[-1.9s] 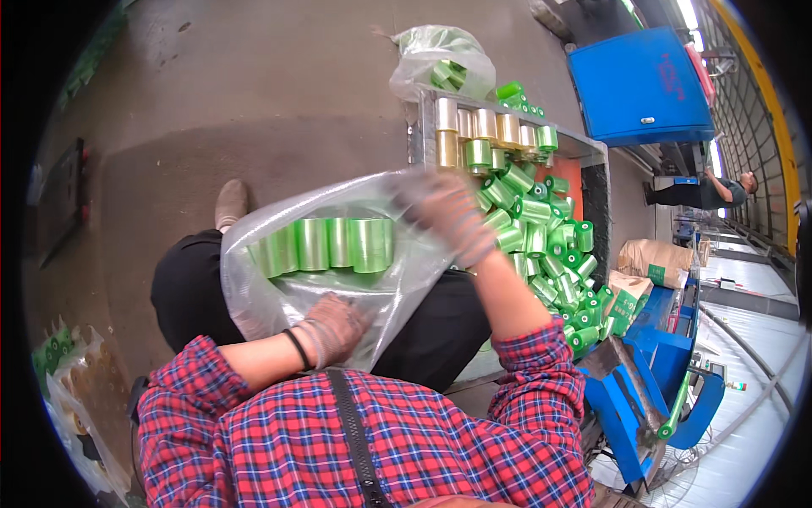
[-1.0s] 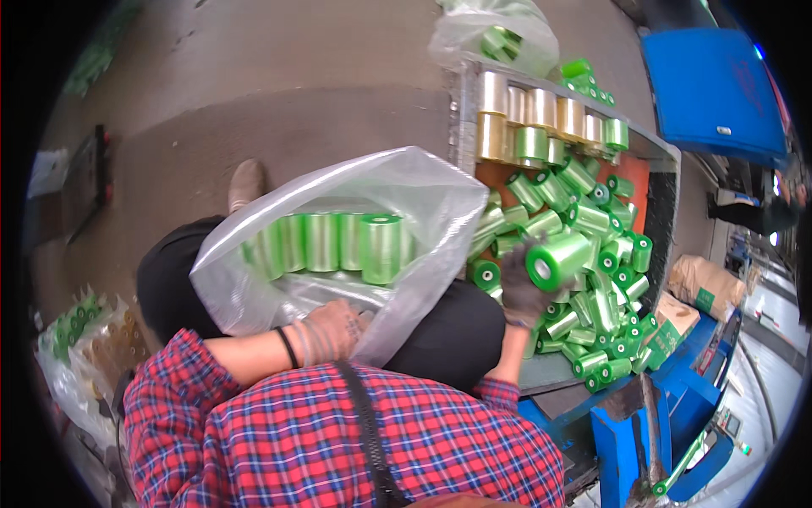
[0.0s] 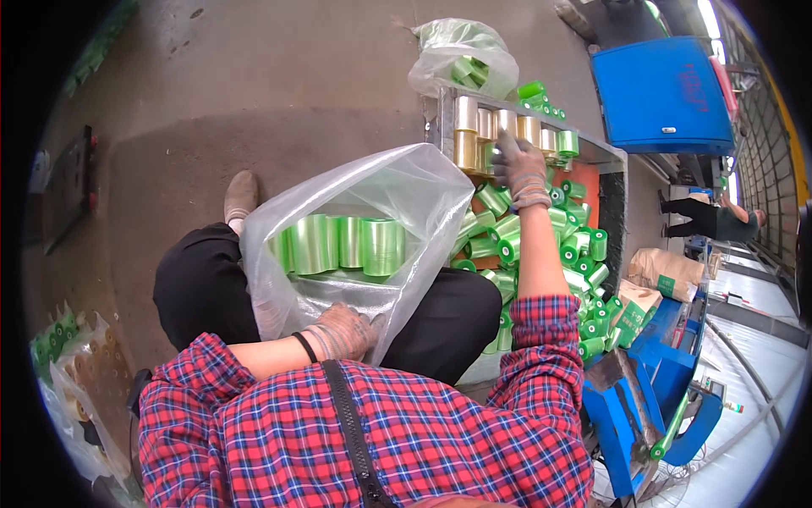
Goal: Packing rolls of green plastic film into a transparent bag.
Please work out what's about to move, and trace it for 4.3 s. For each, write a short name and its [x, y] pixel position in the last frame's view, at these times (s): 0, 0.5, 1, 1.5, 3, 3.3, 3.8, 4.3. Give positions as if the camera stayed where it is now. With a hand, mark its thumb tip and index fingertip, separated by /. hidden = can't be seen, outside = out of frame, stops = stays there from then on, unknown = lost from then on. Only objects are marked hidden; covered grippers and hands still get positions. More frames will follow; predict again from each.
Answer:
transparent plastic bag: [353, 248] [346, 241] [354, 243] [343, 225] [366, 240] [339, 242] [344, 249] [320, 243]
green film roll: hidden [468, 244] [408, 259] [370, 229] hidden hidden hidden hidden
green film roll: hidden hidden hidden hidden [484, 283] [539, 308] [290, 249] [262, 255]
left hand: [353, 346]/[355, 338] [354, 343]/[354, 336] [363, 340]/[361, 333] [326, 269]/[325, 203] [306, 323]/[306, 294] [258, 353]/[257, 317] [235, 241]/[233, 189] [224, 257]/[207, 204]
right hand: [502, 138]/[494, 142] [487, 241]/[488, 243] [414, 232]/[416, 210] [347, 274]/[350, 210] [464, 276]/[461, 292] [537, 309]/[519, 281] [274, 230]/[321, 200] [421, 184]/[434, 176]

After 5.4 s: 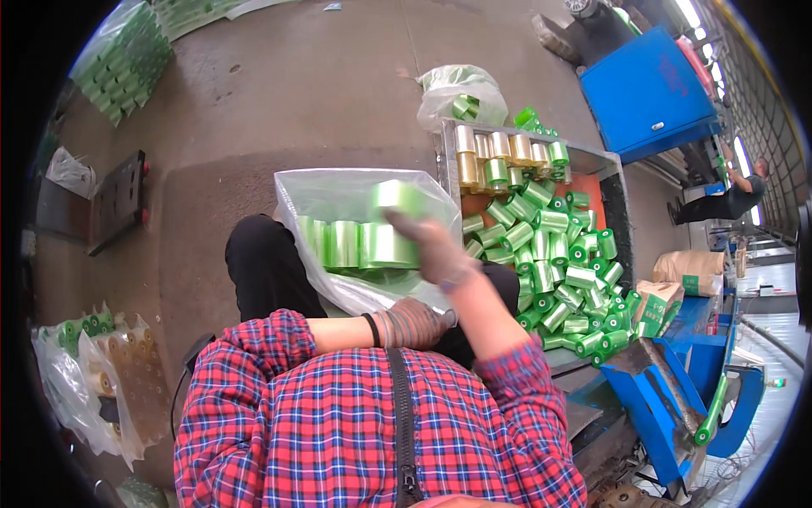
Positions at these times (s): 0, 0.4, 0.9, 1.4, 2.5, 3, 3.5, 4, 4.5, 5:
transparent plastic bag: [368, 239] [377, 239] [366, 228] [367, 237] [367, 237] [368, 244] [361, 240] [336, 264] [364, 245] [367, 240]
green film roll: [396, 222] [430, 237] stops
green film roll: hidden hidden hidden [477, 276] [375, 235] [398, 238] stops
green film roll: hidden hidden hidden hidden [549, 288] [353, 236] [341, 229] [325, 256] [327, 240] [327, 240]
green film roll: hidden hidden hidden hidden hidden hidden hidden [466, 259] [509, 255] [362, 242]
left hand: [433, 334]/[436, 326] [436, 334]/[434, 329] [250, 242]/[267, 184] [259, 148]/[269, 124] [388, 235]/[360, 225] [333, 323]/[331, 320] [336, 264]/[330, 256] [311, 279]/[320, 235] [375, 322]/[386, 306] [334, 274]/[336, 218]
right hand: [389, 228]/[396, 227] [410, 238]/[446, 220] [444, 215]/[462, 204] [465, 285]/[488, 271] [558, 295]/[539, 281] [345, 224]/[365, 225] [504, 200]/[506, 206] [467, 259]/[457, 269] [544, 249]/[514, 218] [360, 264]/[355, 213]

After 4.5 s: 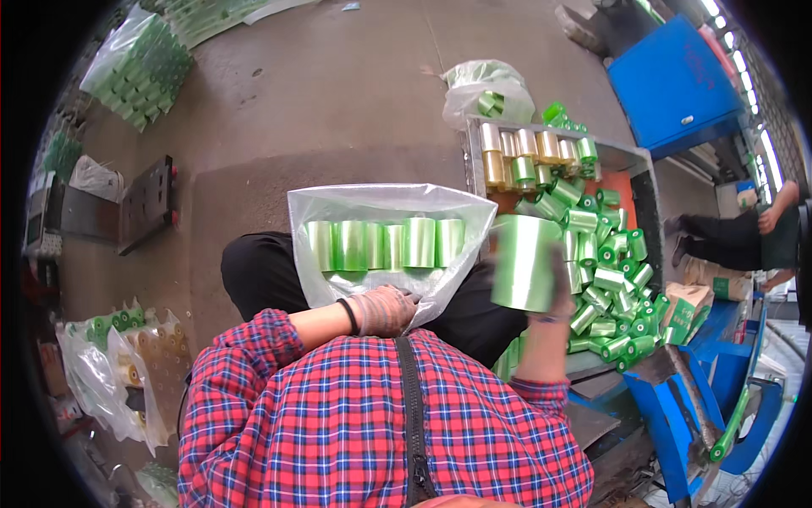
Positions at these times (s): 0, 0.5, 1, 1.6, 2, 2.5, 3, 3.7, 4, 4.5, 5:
transparent plastic bag: [387, 248] [392, 242] [388, 238] [341, 260] [401, 231] [390, 242] [379, 241] [379, 241] [393, 233] [398, 236] [384, 232]
green film roll: [527, 263] [386, 245] [387, 242] [387, 242] [387, 242] hidden hidden hidden hidden hidden hidden
green film roll: hidden hidden hidden [466, 325] [537, 291] [354, 236] [334, 235] stops
green film roll: hidden hidden hidden hidden hidden hidden hidden [520, 281] [571, 290] [452, 226] [444, 228]
left hand: [397, 324]/[409, 308] [359, 276]/[361, 220] [288, 264]/[308, 211] [219, 222]/[216, 216] [323, 258]/[325, 229] [305, 255]/[287, 219] [209, 251]/[199, 237] [225, 222]/[220, 208] [375, 288]/[381, 226] [387, 317]/[391, 305] [370, 250]/[372, 241]
right hand: [563, 256]/[534, 223] [385, 266]/[379, 216] [481, 256]/[462, 207] [486, 320]/[478, 345] [554, 302]/[530, 286] [344, 226]/[364, 218] [538, 209]/[537, 208] [523, 294]/[517, 280] [600, 284]/[570, 250] [432, 217]/[472, 205] [556, 221]/[557, 216]

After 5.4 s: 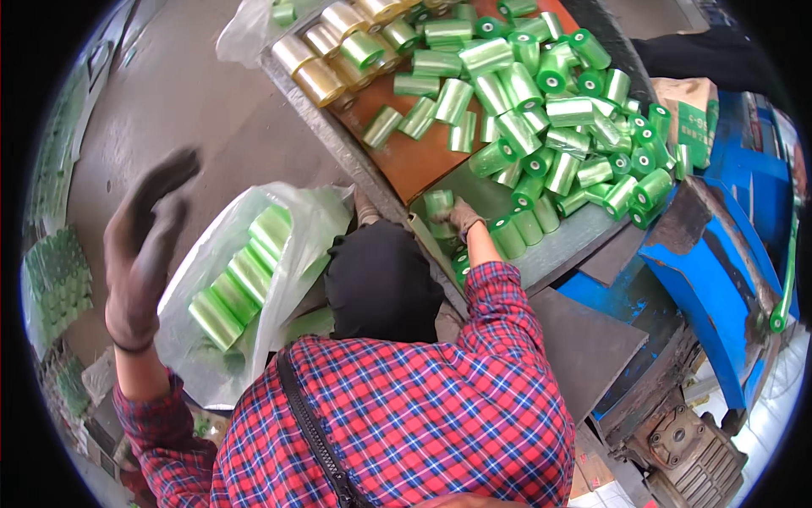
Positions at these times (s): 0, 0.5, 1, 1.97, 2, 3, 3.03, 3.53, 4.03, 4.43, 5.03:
transparent plastic bag: [251, 286] [251, 286] [251, 286] [229, 285] [238, 272] [220, 248] [218, 254] [183, 315] [177, 341] [166, 299] [177, 280]
green film roll: [439, 206] [171, 260] [253, 263] [255, 244] [255, 244] hidden hidden hidden hidden hidden hidden
green film roll: hidden [481, 166] [499, 169] [222, 291] [222, 291] hidden hidden hidden hidden hidden hidden
left hand: [175, 204]/[186, 156] [141, 296]/[184, 184] [254, 250]/[243, 255] [183, 344]/[155, 327] [189, 338]/[166, 316] [168, 322]/[178, 319] [173, 324]/[179, 319] [124, 370]/[131, 369] [97, 376]/[94, 369] [146, 387]/[103, 326] [132, 374]/[135, 351]
right hand: [431, 217]/[442, 201] [471, 169]/[490, 166] [533, 176]/[530, 150] [315, 187]/[315, 158] [332, 190]/[327, 167] [313, 124]/[330, 154] [319, 146]/[323, 159] [266, 98]/[292, 125] [178, 309]/[184, 309] [180, 145]/[195, 85] [431, 188]/[435, 164]

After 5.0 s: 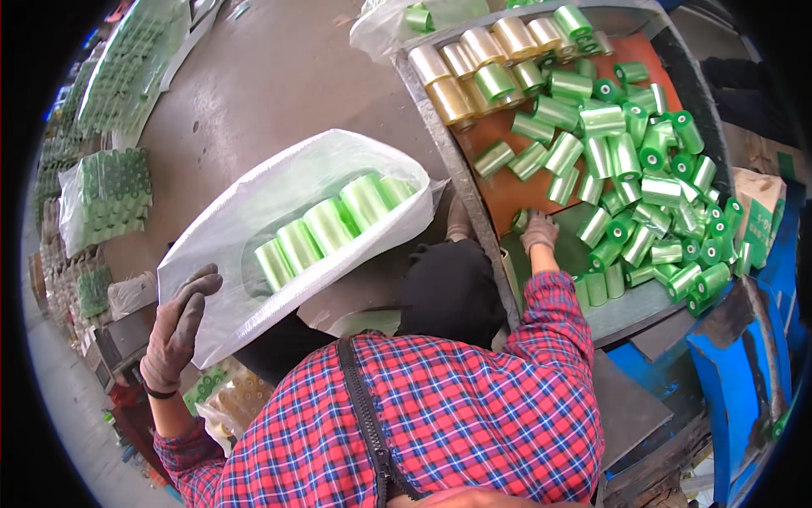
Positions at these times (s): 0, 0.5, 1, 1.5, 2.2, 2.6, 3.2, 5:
transparent plastic bag: [298, 241] [247, 292] [299, 242] [291, 241] [294, 283] [285, 295] [293, 303] [291, 265]
green film roll: [523, 222] [518, 267] [281, 218] [256, 275] hidden hidden hidden hidden
green film roll: hidden hidden hidden hidden [619, 162] [539, 135] hidden hidden
left hand: [201, 308]/[212, 287] [175, 337]/[157, 307] [205, 292]/[196, 262] [179, 322]/[184, 300] [216, 337]/[226, 327] [216, 349]/[226, 339] [221, 347]/[231, 338] [331, 377]/[336, 357]
right hand: [522, 235]/[532, 213] [567, 269]/[509, 172] [286, 229]/[295, 217] [564, 88]/[573, 80] [598, 154]/[620, 145] [556, 101]/[569, 86] [535, 190]/[552, 179] [359, 202]/[397, 143]

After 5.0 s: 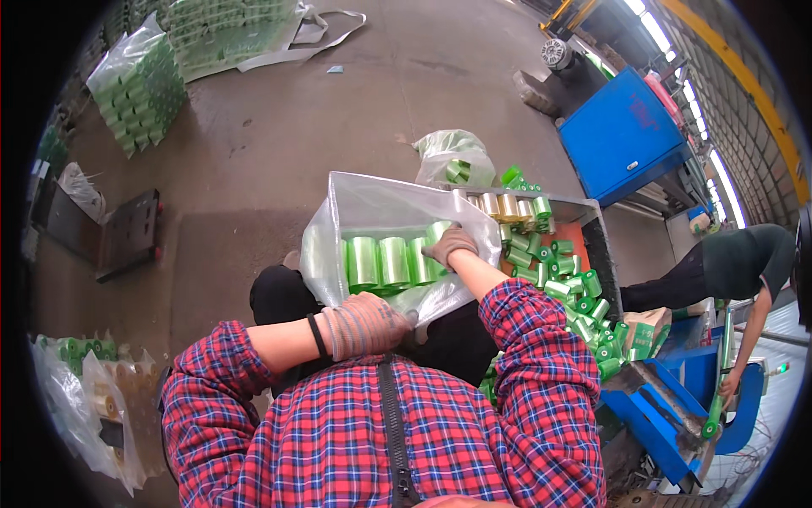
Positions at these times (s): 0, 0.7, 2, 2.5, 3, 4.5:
transparent plastic bag: [396, 251] [389, 236] [389, 236] [388, 256] [408, 242] [379, 243]
green film roll: hidden hidden [362, 239] [321, 256] [321, 256] hidden
green film roll: hidden hidden [530, 349] [406, 246] [435, 234] [407, 240]
left hand: [397, 337]/[404, 324] [439, 257]/[450, 223] [367, 261]/[377, 251] [368, 330]/[364, 320] [363, 271]/[359, 271] [353, 291]/[356, 228]
right hand: [415, 251]/[448, 230] [520, 202]/[519, 203] [553, 354]/[532, 340] [404, 240]/[405, 224] [509, 204]/[512, 202] [381, 280]/[372, 222]

